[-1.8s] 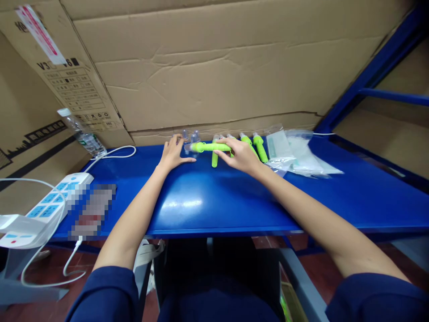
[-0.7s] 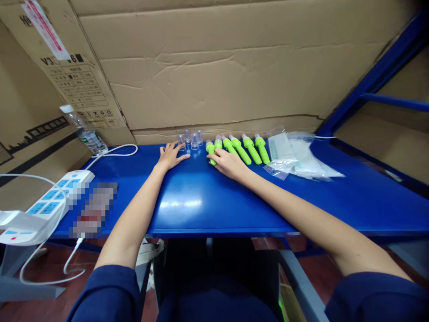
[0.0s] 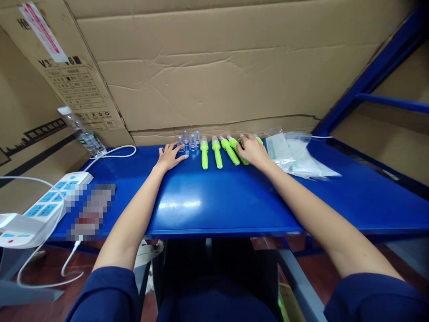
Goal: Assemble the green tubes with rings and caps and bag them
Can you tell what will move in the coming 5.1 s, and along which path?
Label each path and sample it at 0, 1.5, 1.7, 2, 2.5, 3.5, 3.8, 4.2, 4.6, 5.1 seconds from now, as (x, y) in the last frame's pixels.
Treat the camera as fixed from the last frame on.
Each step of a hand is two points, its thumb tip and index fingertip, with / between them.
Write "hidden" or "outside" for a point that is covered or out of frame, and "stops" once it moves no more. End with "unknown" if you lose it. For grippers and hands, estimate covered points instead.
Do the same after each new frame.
green tube: (230, 151) (234, 156) (236, 160) (236, 161) (237, 160) (237, 156) (237, 155) (237, 151) (224, 154) (224, 155)
clear plastic cap: (180, 144) (180, 144) (180, 144) (180, 144) (183, 147) (185, 150) (187, 153) (189, 152) (194, 154) (203, 156)
left hand: (187, 155)/(184, 146) (182, 151)/(183, 137) (181, 152)/(182, 139) (182, 152)/(183, 140) (183, 154)/(181, 141) (187, 151)/(182, 150) (189, 157)/(184, 151) (189, 157)/(190, 149) (196, 159)/(195, 151) (205, 162)/(205, 151)
right hand: (237, 144)/(237, 143) (227, 153)/(230, 148) (227, 151)/(232, 145) (227, 153)/(228, 148) (225, 154)/(227, 148) unknown

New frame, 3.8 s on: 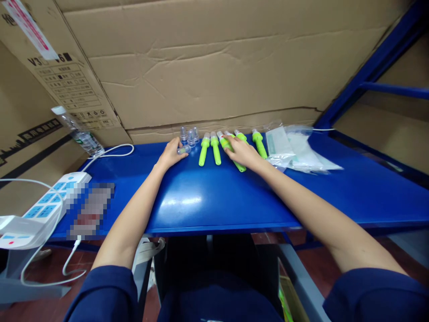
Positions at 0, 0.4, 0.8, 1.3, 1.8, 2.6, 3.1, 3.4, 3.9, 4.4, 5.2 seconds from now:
green tube: (230, 151) (228, 147) (215, 151) (215, 152) (215, 152) (208, 148) (207, 146) (207, 145) (207, 145) (206, 145) (207, 151)
clear plastic cap: (182, 150) (184, 149) (188, 152) (197, 153) (202, 152) (190, 150) (187, 149) (188, 148) (187, 148) (187, 149) hidden
left hand: (187, 154)/(182, 148) (187, 154)/(188, 146) (194, 156)/(193, 148) (203, 159)/(203, 148) (206, 158)/(205, 146) (199, 150)/(193, 148) (195, 147)/(189, 149) (198, 152)/(190, 146) (197, 147)/(188, 150) (197, 153)/(185, 148) (200, 153)/(188, 153)
right hand: (225, 148)/(223, 135) (224, 147)/(220, 133) (221, 152)/(206, 145) (215, 154)/(204, 141) (215, 153)/(207, 142) (220, 150)/(218, 144) (219, 148)/(216, 139) (223, 144)/(218, 142) (220, 146)/(218, 142) (217, 147)/(215, 140) (215, 153)/(214, 148)

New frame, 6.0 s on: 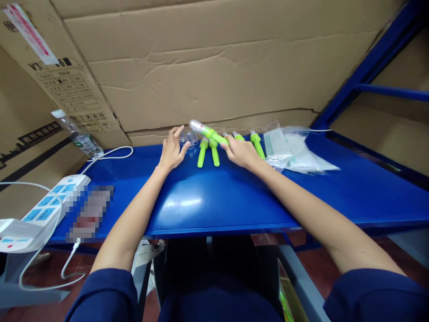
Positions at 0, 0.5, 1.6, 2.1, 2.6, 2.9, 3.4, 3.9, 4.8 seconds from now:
green tube: (214, 136) (227, 148) (227, 155) stops
green tube: (232, 141) (232, 141) (234, 148) (226, 135) (218, 143) (216, 145) (213, 147) (211, 149) (208, 145)
clear plastic cap: (196, 126) (220, 138) (221, 137) hidden hidden hidden hidden hidden hidden
clear plastic cap: (189, 140) (189, 140) (186, 152) (188, 150) (186, 140) (187, 144) (191, 148) (192, 150) (185, 148)
left hand: (189, 143)/(183, 126) (193, 150)/(192, 139) (195, 160)/(188, 148) (188, 145)/(184, 149) (185, 136)/(182, 140) (194, 142)/(188, 142) (199, 149)/(196, 146) (204, 157)/(198, 146) (198, 150)/(190, 148)
right hand: (223, 144)/(223, 141) (224, 147)/(225, 148) (229, 151)/(233, 148) (228, 141)/(226, 137) (224, 149)/(218, 142) (224, 150)/(217, 144) (219, 151)/(217, 145) (217, 149)/(215, 148) (219, 146)/(219, 140)

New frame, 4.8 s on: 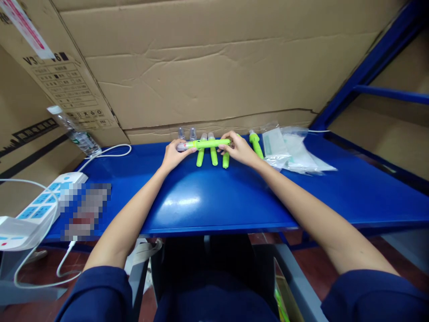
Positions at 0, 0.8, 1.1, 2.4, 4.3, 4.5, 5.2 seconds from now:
green tube: (206, 144) (207, 146) (206, 149) (206, 151) (236, 148) (232, 148) (228, 150)
clear plastic cap: (183, 147) (185, 151) (185, 152) hidden (232, 134) (225, 137) (224, 136)
left hand: (196, 149)/(188, 146) (194, 148)/(182, 160) (193, 146)/(180, 159) (193, 143)/(184, 157) (190, 142)/(190, 145) (190, 146)/(191, 148) (193, 137)/(197, 129)
right hand: (218, 145)/(218, 139) (217, 147)/(218, 144) (217, 149)/(221, 150) (214, 144)/(226, 159) (225, 147)/(225, 153) (228, 150)/(232, 150) (242, 143)/(249, 138)

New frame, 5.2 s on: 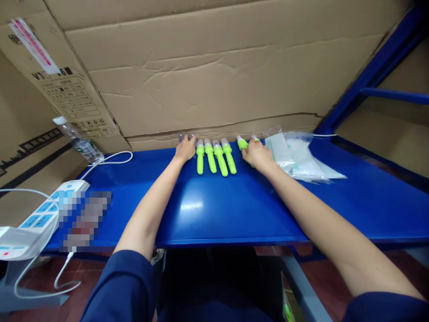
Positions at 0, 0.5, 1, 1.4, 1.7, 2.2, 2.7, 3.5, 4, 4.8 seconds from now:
green tube: (247, 151) (241, 156) (242, 159) (242, 158) (243, 154) (217, 155) (212, 159) (204, 153) (203, 155) (204, 157)
clear plastic cap: (192, 140) (189, 152) (186, 159) (186, 162) (185, 158) (193, 154) (196, 159) (184, 155) (182, 157) (185, 159)
left hand: (193, 144)/(197, 135) (193, 155)/(193, 145) (189, 162)/(185, 156) (192, 165)/(191, 155) (190, 161)/(187, 152) (196, 157)/(196, 149) (202, 163)/(201, 153) (193, 157)/(188, 152) (194, 156)/(187, 156) (198, 164)/(186, 155)
right hand: (244, 149)/(250, 144) (234, 155)/(241, 142) (234, 157)/(239, 145) (236, 157)/(238, 143) (239, 152)/(239, 140) (224, 158)/(205, 151) (213, 159)/(211, 155) (223, 151)/(220, 146) (217, 152)/(219, 152) (215, 154)/(216, 149)

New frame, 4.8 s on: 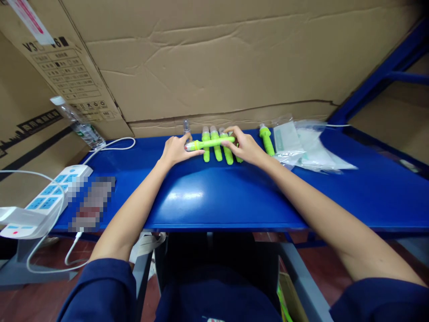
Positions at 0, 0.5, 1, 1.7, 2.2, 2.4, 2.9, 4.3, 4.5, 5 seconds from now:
green tube: (211, 143) (211, 146) (211, 146) (217, 144) (248, 115) (254, 127) (247, 141) (243, 147) (243, 147) hidden
green tube: (267, 140) (267, 140) (267, 140) (267, 140) (267, 140) (267, 140) (267, 140) (246, 127) (223, 138) (228, 142)
clear plastic cap: (190, 146) (193, 147) (192, 147) (198, 148) (226, 100) (242, 110) (241, 129) (238, 129) hidden hidden
clear plastic cap: (186, 127) (186, 127) (186, 127) (186, 127) (186, 127) (186, 127) (188, 126) (192, 138) (194, 139) (212, 144)
left hand: (203, 152)/(191, 142) (205, 152)/(191, 146) (200, 143)/(192, 148) (210, 149)/(198, 146) (192, 131)/(187, 118) (188, 134)/(187, 119) (189, 136)/(193, 124) (193, 136)/(196, 135) (198, 140)/(199, 133) (215, 150)/(215, 138)
right hand: (222, 141)/(223, 136) (223, 139)/(228, 150) (222, 145)/(222, 146) (223, 148)/(220, 143) (246, 127)/(251, 125) (246, 134)/(249, 142) (240, 143)/(246, 144) (245, 131)/(242, 119) (233, 143)/(221, 133) (226, 144)/(220, 138)

